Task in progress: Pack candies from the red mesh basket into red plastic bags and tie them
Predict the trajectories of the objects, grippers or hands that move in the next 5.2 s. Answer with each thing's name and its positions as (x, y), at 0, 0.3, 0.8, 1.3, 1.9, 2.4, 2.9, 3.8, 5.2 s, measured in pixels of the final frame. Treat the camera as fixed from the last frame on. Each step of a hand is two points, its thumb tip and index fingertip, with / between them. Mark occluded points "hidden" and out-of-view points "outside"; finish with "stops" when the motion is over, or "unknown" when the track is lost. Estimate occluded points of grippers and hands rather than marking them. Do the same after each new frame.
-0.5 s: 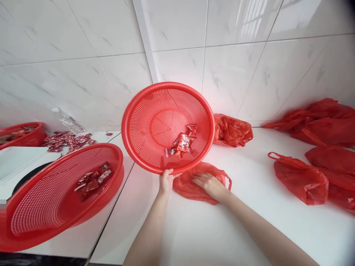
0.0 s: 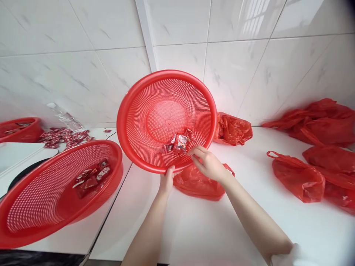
red mesh basket: (167, 122) (185, 127) (175, 130) (173, 128) (174, 127) (159, 124) (171, 126) (161, 127) (188, 131)
large red and gold snack packet: (181, 143) (191, 148) (202, 144) (206, 148) (206, 140) (208, 163) (201, 184) (205, 168) (206, 170)
small red candy packet: (190, 135) (190, 135) (190, 135) (190, 135) (190, 135) (190, 135) (190, 135) (190, 135) (211, 148)
left hand: (175, 164)/(171, 155) (180, 168)/(178, 160) (177, 165)/(176, 159) (176, 165)/(178, 159) (175, 165)/(177, 160) (170, 162)/(166, 154) (175, 164)/(172, 156) (170, 162)/(167, 155) (182, 168)/(180, 162)
right hand: (194, 158)/(187, 155) (189, 157)/(188, 141) (205, 142)/(202, 136) (203, 149)/(200, 145) (206, 145)/(202, 138) (216, 169)/(199, 163) (206, 190)/(201, 180) (201, 159)/(199, 163) (209, 144)/(207, 154)

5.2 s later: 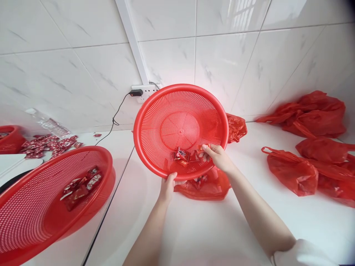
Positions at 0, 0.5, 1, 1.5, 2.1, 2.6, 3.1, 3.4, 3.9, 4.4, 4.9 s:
red mesh basket: (181, 132) (157, 128) (191, 132) (162, 127) (151, 126) (194, 131) (178, 131) (168, 128) (155, 126) (199, 130) (158, 124)
small red candy packet: (202, 154) (208, 167) hidden hidden hidden hidden hidden hidden hidden hidden hidden
orange-red wrapped candy: (184, 162) (184, 162) (192, 164) (197, 152) (204, 172) hidden hidden hidden hidden hidden hidden
dark red candy packet: hidden (182, 148) (182, 148) (182, 148) (182, 148) (199, 157) (194, 167) (196, 161) (205, 166) (198, 171) (192, 176)
red and white candy packet: (182, 154) (182, 154) (182, 154) (182, 154) (182, 154) (182, 154) (182, 154) (182, 154) (182, 154) (197, 151) (211, 147)
left hand: (176, 171)/(175, 164) (166, 168)/(161, 158) (184, 175)/(181, 165) (169, 168)/(164, 159) (165, 167)/(158, 158) (182, 175)/(182, 170) (174, 169)/(173, 162) (171, 168)/(168, 160) (169, 168)/(165, 162) (187, 178)/(186, 169) (168, 167)/(161, 158)
right hand: (203, 145)/(202, 156) (208, 170)/(210, 171) (190, 166)/(187, 162) (201, 148)/(195, 150) (212, 154)/(205, 150) (199, 163)/(199, 150) (197, 175)/(189, 166) (198, 165)/(200, 169) (201, 170)/(199, 164) (196, 156)/(200, 149) (207, 141)/(205, 147)

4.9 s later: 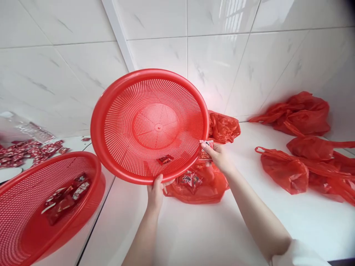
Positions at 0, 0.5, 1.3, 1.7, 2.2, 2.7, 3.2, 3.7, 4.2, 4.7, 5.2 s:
red mesh basket: (150, 126) (145, 126) (152, 127) (140, 129) (176, 108) (233, 57) (243, 65) (185, 90) outside outside outside
red mesh basket: (46, 208) (46, 208) (46, 208) (46, 208) (46, 208) outside (37, 220) (127, 156) (133, 151) (136, 148) (139, 145)
red and white candy packet: (206, 149) (201, 181) stops
small dark red candy packet: (165, 160) (165, 160) (197, 156) (203, 168) stops
left hand: (162, 172)/(154, 162) (161, 171)/(151, 161) (163, 173)/(156, 162) (154, 171)/(154, 164) (128, 175)/(120, 170) (109, 183)/(102, 185) (131, 182)/(115, 182) (142, 177)/(141, 174) unknown
right hand: (201, 143)/(199, 150) (203, 160)/(205, 158) (198, 157)/(195, 151) (201, 150)/(198, 148) (220, 136)/(214, 136) (253, 127)/(246, 127) (256, 126)/(247, 128) (226, 137)/(220, 142) (108, 256)/(99, 263) (81, 249)/(67, 261) (57, 262)/(57, 244)

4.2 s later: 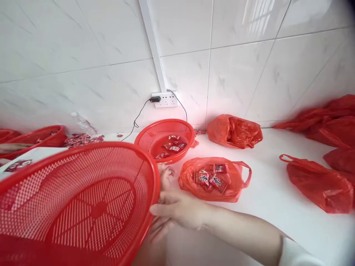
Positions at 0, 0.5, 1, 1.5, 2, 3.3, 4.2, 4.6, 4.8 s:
red plastic bag: (212, 180) (212, 180) (212, 180) (212, 179) (211, 178) (203, 190) (197, 176) (201, 189) (197, 191)
red mesh basket: (78, 207) (62, 226) (65, 210) (83, 188) stops
right hand: (148, 211)/(138, 219) (120, 214)/(111, 220) (106, 218)/(104, 207) (182, 188)/(171, 186) (250, 172)/(246, 174) (224, 165)/(211, 150) (221, 178)/(218, 177) (210, 189)/(202, 156) (207, 182)/(196, 153)

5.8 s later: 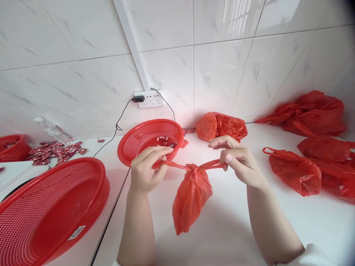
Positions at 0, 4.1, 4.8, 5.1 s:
red plastic bag: (191, 196) (327, 151) stops
red plastic bag: hidden (242, 131) (179, 147) (184, 147)
crumpled red plastic bag: hidden (229, 112) (302, 84) (230, 139)
left hand: (162, 160)/(172, 152) (189, 159)/(188, 151) (171, 147)/(178, 151) (179, 150)/(183, 152)
right hand: (223, 157)/(225, 173) (231, 133)/(221, 129) (257, 129)/(278, 111) (224, 155)/(218, 147)

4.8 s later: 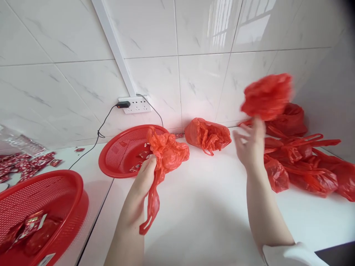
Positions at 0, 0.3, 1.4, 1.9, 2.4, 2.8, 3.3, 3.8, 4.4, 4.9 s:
red plastic bag: (165, 155) (171, 154) (178, 149) (189, 149) (198, 156) (191, 180) (189, 190) (186, 189) (180, 194) (181, 192)
crumpled red plastic bag: (267, 97) (214, 145) stops
small crumpled red plastic bag: hidden hidden (189, 126) (211, 139) (238, 155) stops
left hand: (157, 155)/(164, 159) (165, 158)/(170, 159) (157, 164)/(146, 143) (177, 175)/(163, 149) (194, 181)/(204, 171) (176, 195)/(173, 172) (164, 206)/(174, 182) (168, 203)/(174, 179) (165, 215)/(173, 184) (169, 205)/(171, 189)
right hand: (236, 134)/(252, 118) (209, 160)/(204, 152) (225, 145)/(226, 147) (247, 130)/(216, 138) (231, 149)/(201, 136) (211, 163)/(211, 160) (206, 177)/(207, 181) unknown

